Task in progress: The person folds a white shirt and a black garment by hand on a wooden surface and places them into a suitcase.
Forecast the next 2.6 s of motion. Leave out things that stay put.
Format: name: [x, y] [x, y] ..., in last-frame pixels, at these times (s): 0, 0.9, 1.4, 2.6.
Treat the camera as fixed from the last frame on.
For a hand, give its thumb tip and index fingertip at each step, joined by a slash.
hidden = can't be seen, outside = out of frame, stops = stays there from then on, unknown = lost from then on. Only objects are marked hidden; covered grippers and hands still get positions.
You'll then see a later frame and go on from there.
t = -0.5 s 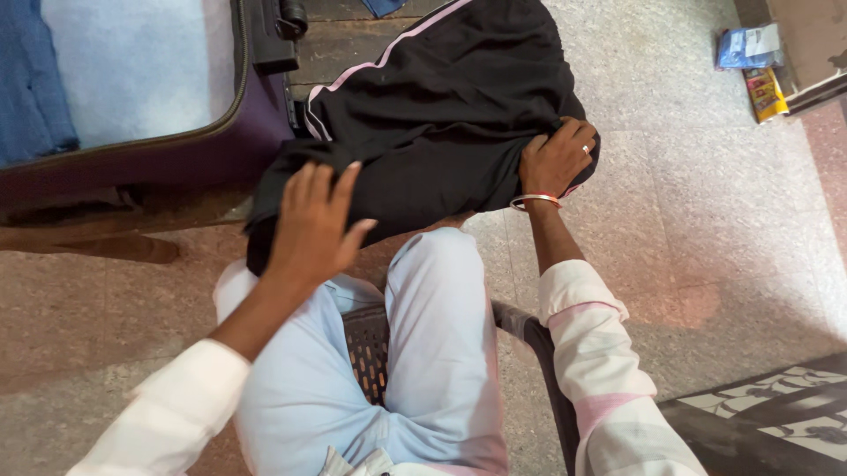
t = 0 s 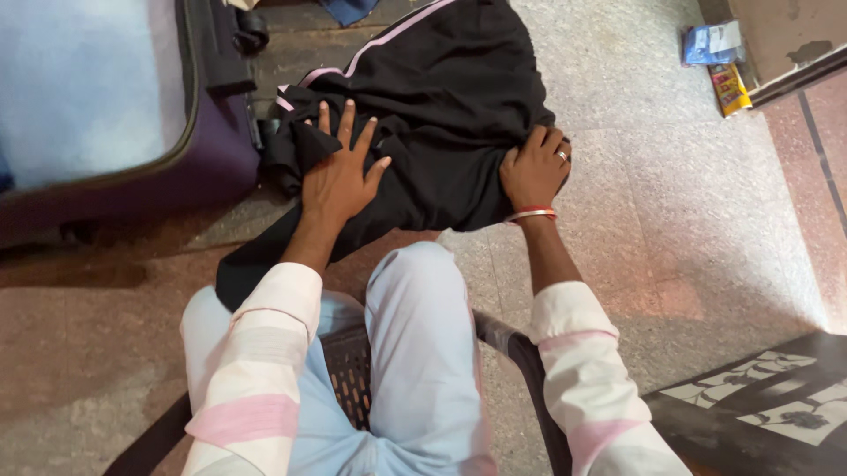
black track pants with pink stripe: [421, 132] [418, 138] [416, 139] [405, 146]
left hand: [387, 160]/[373, 118] [377, 151]/[376, 133] [317, 56]/[315, 33] [312, 54]/[303, 9]
right hand: [517, 148]/[537, 130] [472, 86]/[492, 67] [476, 88]/[497, 72] [481, 93]/[501, 80]

